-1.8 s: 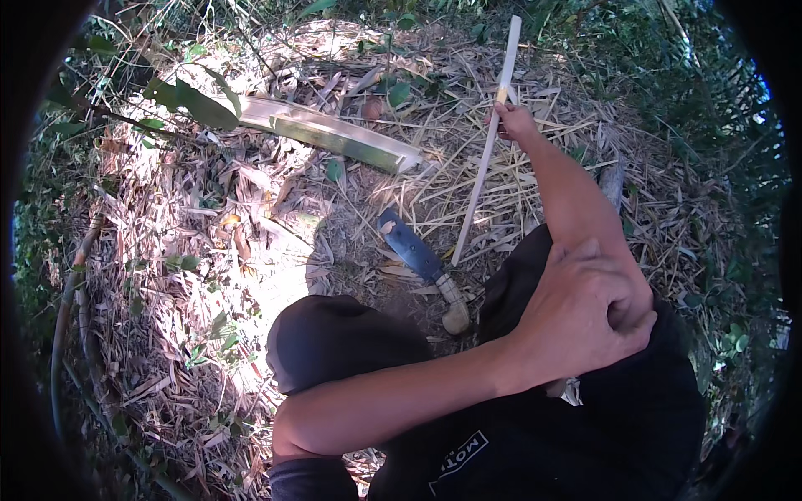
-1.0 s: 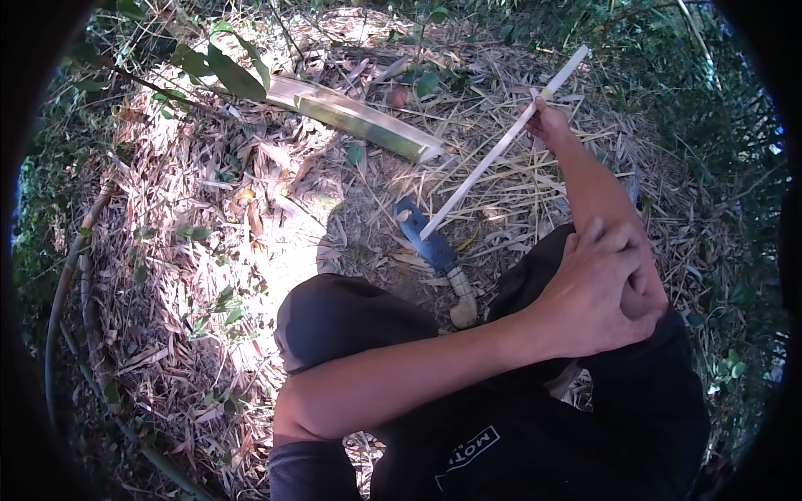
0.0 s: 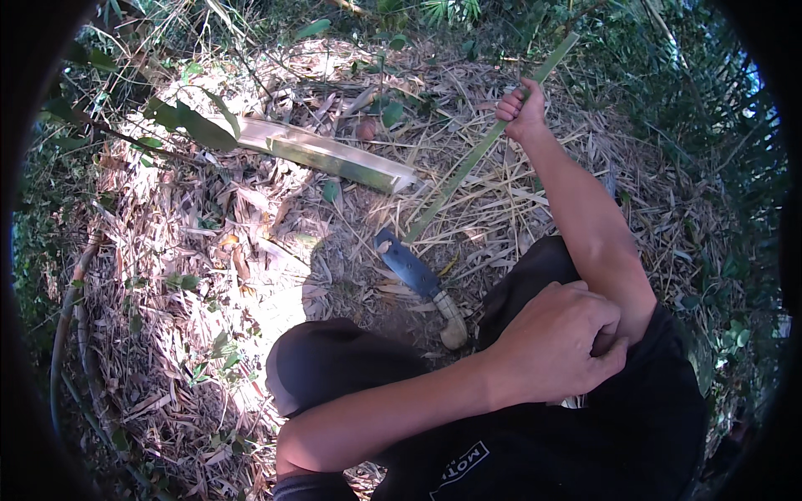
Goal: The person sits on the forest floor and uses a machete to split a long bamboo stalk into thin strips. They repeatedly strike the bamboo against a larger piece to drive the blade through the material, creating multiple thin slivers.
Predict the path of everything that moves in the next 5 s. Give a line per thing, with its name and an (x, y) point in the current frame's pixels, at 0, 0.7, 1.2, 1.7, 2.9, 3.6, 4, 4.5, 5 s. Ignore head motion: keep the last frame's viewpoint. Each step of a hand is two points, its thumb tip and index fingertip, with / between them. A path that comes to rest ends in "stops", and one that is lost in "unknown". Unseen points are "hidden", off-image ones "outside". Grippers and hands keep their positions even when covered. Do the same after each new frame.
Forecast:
thin bamboo strip: (494, 135) (510, 92) (498, 66) (493, 70) (372, 118) (206, 229) (248, 238) (294, 231) (281, 230)
machete with wooden handle: (422, 281) (422, 281) (422, 281) (422, 281) (422, 281) (423, 270) (421, 268) (320, 239) (319, 319)
left hand: (612, 346)/(586, 349) (453, 178)/(422, 172) (448, 158)/(443, 193) (445, 162)/(436, 197) (401, 148)/(413, 162) (247, 292)/(245, 263) (291, 314)/(296, 299) (339, 316)/(331, 307) (345, 323)/(332, 306)
right hand: (524, 78)/(525, 98) (538, 33)/(544, 62) (543, 35)/(495, 52) (531, 43)/(514, 49) (435, 194)/(436, 179) (434, 292)/(443, 275) (437, 284)/(437, 296) (389, 255)/(389, 237) (352, 289)/(357, 270)

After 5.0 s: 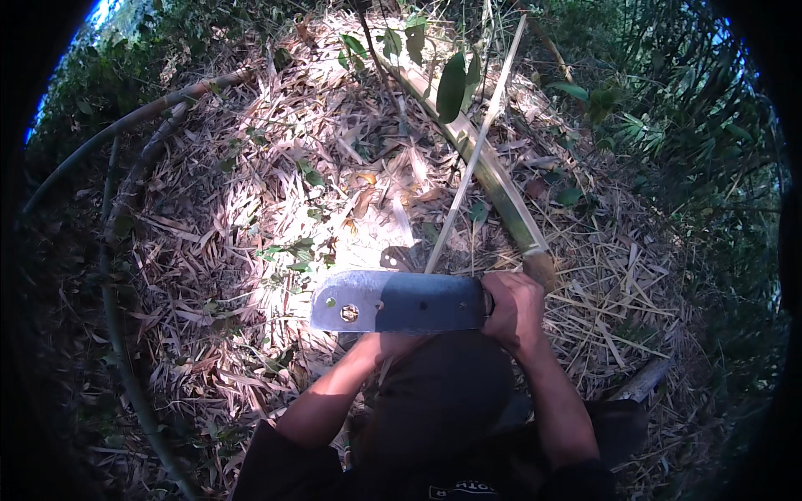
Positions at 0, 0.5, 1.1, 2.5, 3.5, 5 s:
thin bamboo strip: (452, 213) (460, 211) (464, 208) (448, 224) (348, 306) (409, 247)
machete with wooden handle: (432, 302) (437, 310) (435, 306) (438, 309) (468, 280) (436, 293)
left hand: (440, 320)/(440, 300) (448, 314)/(447, 271) (432, 312)/(435, 298) (413, 326)/(420, 317) (330, 446)/(320, 453) (372, 368)/(357, 374)
right hand: (474, 301)/(490, 291) (486, 293)/(486, 288) (483, 293)/(484, 288) (490, 294)/(489, 289) (502, 290)/(506, 290) (478, 292)/(479, 283)

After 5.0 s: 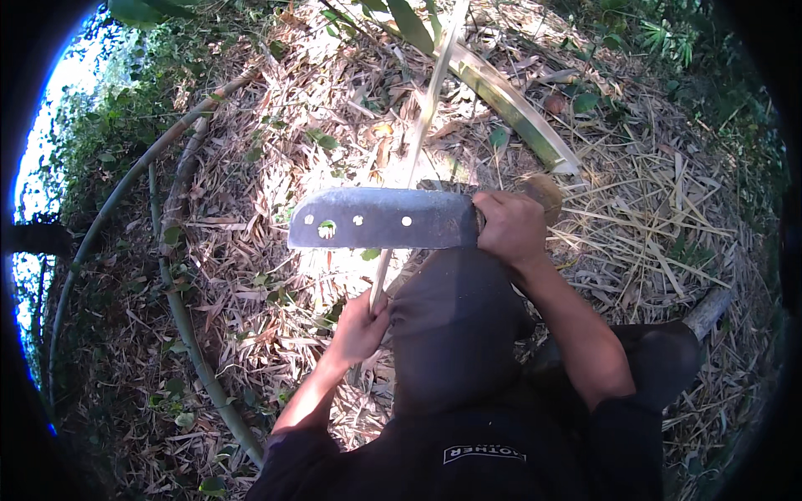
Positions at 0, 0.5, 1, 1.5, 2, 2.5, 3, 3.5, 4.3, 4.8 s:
thin bamboo strip: (405, 183) (434, 226) (393, 165) (419, 165) (441, 235) (417, 155) (397, 176) (402, 204) (410, 157) (512, 67)
machete with wooden handle: (424, 219) (441, 213) (427, 220) (426, 229) (455, 203) (438, 221) (429, 232) (449, 214) (446, 213) (628, 130)
left hand: (389, 306)/(374, 314) (389, 349)/(375, 351) (398, 264)/(397, 253) (408, 246)/(413, 233) (401, 348)/(401, 331) (415, 229)/(413, 203) (399, 253)/(405, 243) (395, 342)/(390, 344) (400, 213)/(414, 199) (502, 101)/(520, 92)
right hand: (480, 213)/(481, 205) (496, 212)/(499, 205) (484, 216)/(482, 212) (481, 217)/(478, 209) (509, 208)/(513, 208) (491, 211)/(494, 204) (486, 205)/(486, 205) (508, 203)/(508, 201) (489, 219)/(501, 209) (589, 173)/(586, 189)

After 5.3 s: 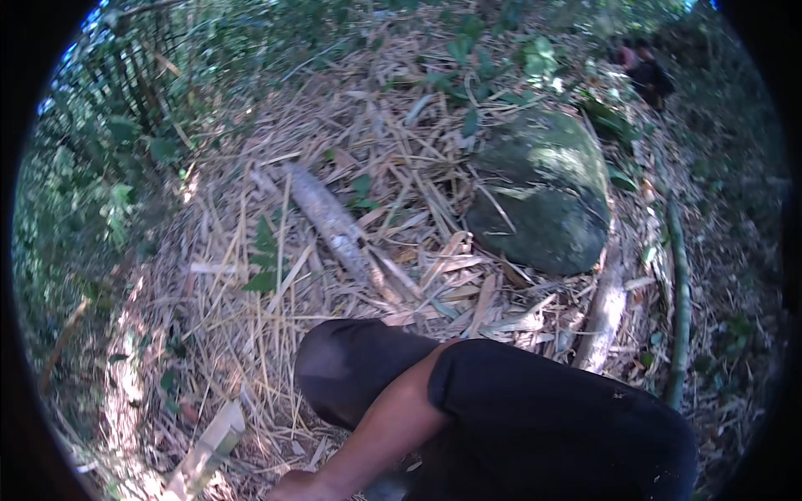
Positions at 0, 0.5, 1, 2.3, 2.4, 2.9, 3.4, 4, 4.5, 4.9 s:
machete with wooden handle: (217, 465) (254, 469) (286, 470) (276, 462) (276, 462) (278, 463) (294, 473) (328, 488) stops
left hand: outside outside outside outside outside outside/(209, 500) outside outside outside outside
right hand: (279, 500)/outside outside outside (305, 467)/(323, 478) (306, 466)/(324, 477) (312, 453)/(331, 467) (322, 452)/(340, 466) outside outside (326, 500)/outside

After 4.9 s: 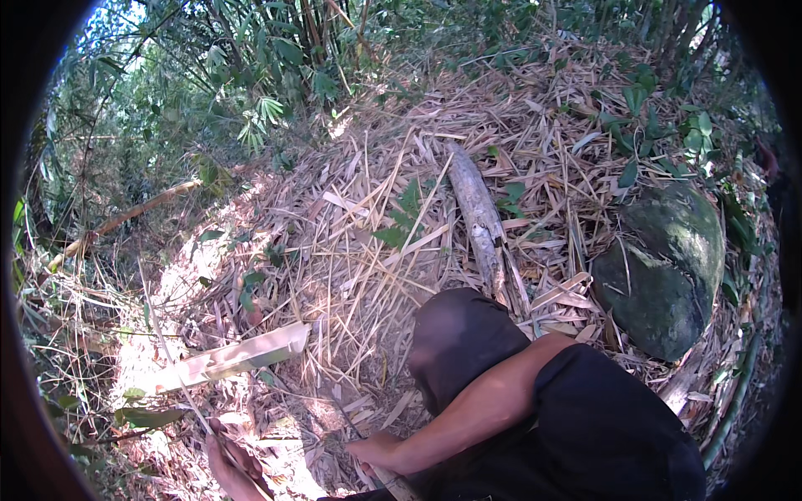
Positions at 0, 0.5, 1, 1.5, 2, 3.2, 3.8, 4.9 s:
thin bamboo strip: (194, 408) (196, 409) (197, 410) (197, 409) (196, 408) (209, 407) stops
left hand: (209, 438)/(217, 422) (208, 438)/(216, 422) (208, 438)/(219, 422) (208, 438)/(220, 423) (209, 438)/(220, 422) (219, 427)/(232, 414) (223, 432)/(235, 418) (225, 432)/(237, 417)
right hand: (344, 448)/(362, 463) (349, 448)/(361, 461) (350, 448)/(363, 460) (352, 449)/(366, 461) (349, 445)/(370, 456) outside outside outside

